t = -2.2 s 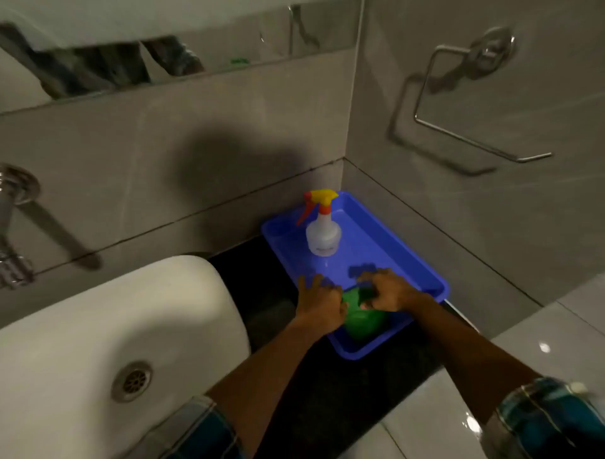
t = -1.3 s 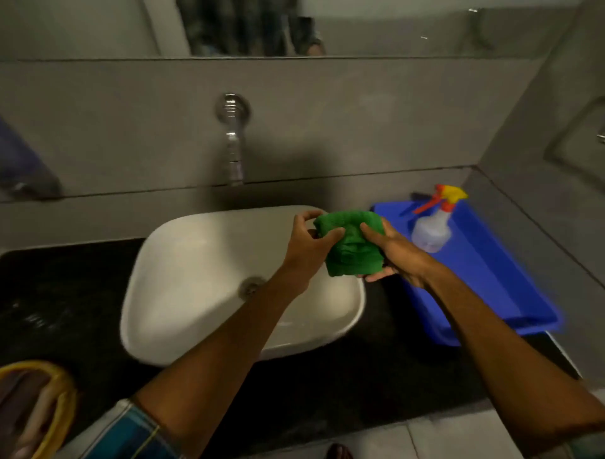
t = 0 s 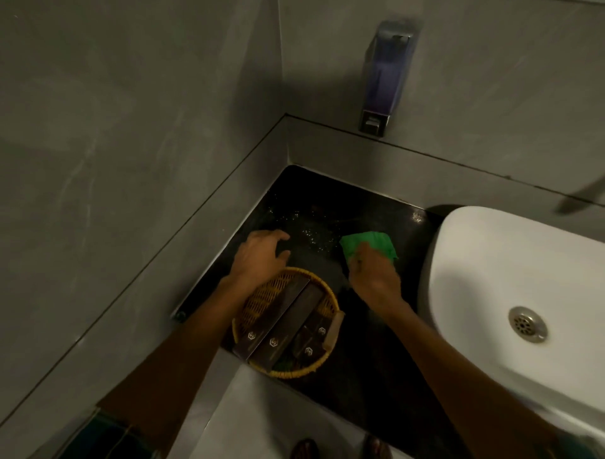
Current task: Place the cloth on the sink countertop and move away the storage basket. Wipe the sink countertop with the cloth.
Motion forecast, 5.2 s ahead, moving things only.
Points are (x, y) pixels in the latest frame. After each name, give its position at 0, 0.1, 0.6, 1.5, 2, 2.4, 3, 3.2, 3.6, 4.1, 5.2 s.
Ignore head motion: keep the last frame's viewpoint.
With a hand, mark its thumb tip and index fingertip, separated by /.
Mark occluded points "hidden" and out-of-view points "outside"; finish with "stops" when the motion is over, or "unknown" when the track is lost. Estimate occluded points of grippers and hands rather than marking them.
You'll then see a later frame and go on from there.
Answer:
green cloth: (369, 248) (366, 255) (366, 255) (366, 255) (353, 238) (338, 253) (317, 259) (390, 250) (383, 218) (264, 231) (341, 240)
round wicker basket with brown packets: (286, 323) (286, 323) (306, 335) (425, 418) stops
left hand: (288, 251)/(287, 232) (268, 261)/(266, 243) (271, 302)/(267, 286) (307, 333)/(297, 322) (255, 299)/(242, 276) (253, 298)/(242, 276) (250, 294)/(238, 274) (249, 297)/(237, 276) (260, 294)/(248, 273) (252, 297)/(238, 274) (217, 339)/(198, 312)
right hand: (350, 260)/(357, 252) (335, 283)/(346, 286) (363, 362)/(372, 351) (467, 351)/(462, 353) (338, 246)/(355, 224) (325, 263)/(337, 242) (307, 280)/(307, 253) (367, 256)/(389, 241) (363, 226)/(379, 209) (267, 253)/(258, 233) (321, 254)/(334, 231)

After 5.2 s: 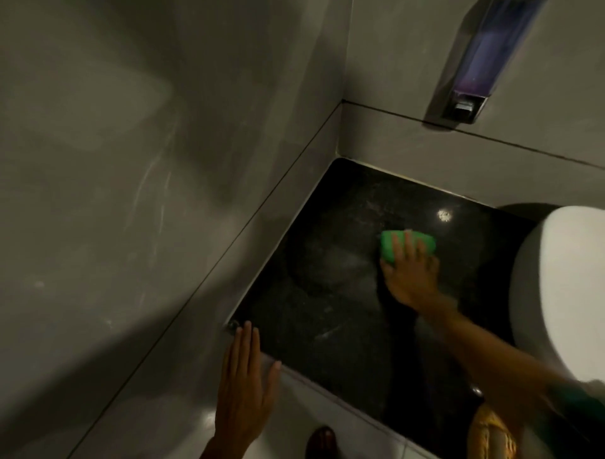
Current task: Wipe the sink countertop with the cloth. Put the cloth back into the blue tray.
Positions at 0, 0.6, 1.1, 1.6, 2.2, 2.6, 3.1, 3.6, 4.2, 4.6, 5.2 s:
green cloth: (406, 246) (440, 297) (376, 274) (287, 289) (377, 236) (401, 291) (350, 358) (361, 351) (410, 262) (420, 265) (420, 265)
round wicker basket with brown packets: (493, 435) (493, 435) (493, 435) (493, 435) (493, 435) (493, 435) (493, 435) (493, 435) (493, 435) (493, 435) outside
left hand: (281, 361)/(255, 328) (280, 379)/(251, 342) (282, 379)/(254, 343) (278, 372)/(252, 347) (286, 374)/(261, 328) (278, 377)/(257, 329) (330, 336)/(323, 328) (350, 340)/(343, 330) (392, 263)/(391, 255) (448, 341)/(444, 329) (468, 443)/(452, 394)
right hand: (385, 262)/(398, 236) (406, 304)/(432, 278) (382, 291)/(380, 263) (283, 324)/(275, 298) (356, 246)/(364, 220) (386, 316)/(393, 277) (353, 348)/(355, 319) (366, 349)/(386, 342) (419, 270)/(422, 260) (543, 363)/(533, 341) outside

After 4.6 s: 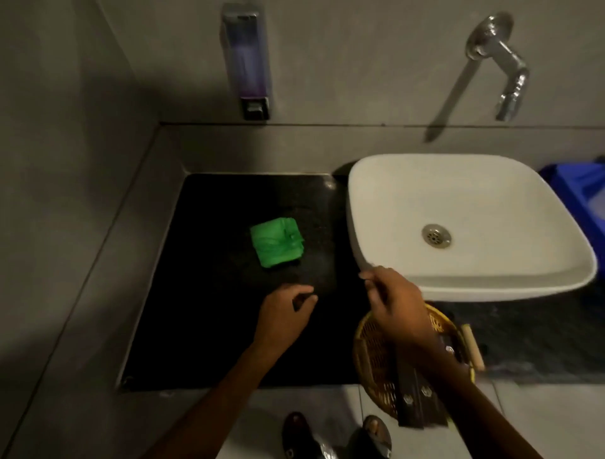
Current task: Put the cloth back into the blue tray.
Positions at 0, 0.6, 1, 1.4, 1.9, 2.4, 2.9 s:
green cloth: (277, 241) (277, 241) (277, 241) (277, 241) (285, 236) (537, 215) outside
round wicker basket with brown packets: (413, 362) (397, 375) (264, 341) (254, 334) (254, 334) (254, 334) hidden
left hand: (313, 299)/(311, 291) (344, 367)/(330, 337) (212, 326)/(205, 318) (232, 255)/(226, 252) (278, 224)/(273, 224) (524, 204)/(498, 191) outside
right hand: (366, 285)/(358, 273) (458, 380)/(456, 379) (311, 334)/(316, 334) (308, 244)/(317, 257) (303, 233)/(305, 236) (544, 204)/(552, 210) outside

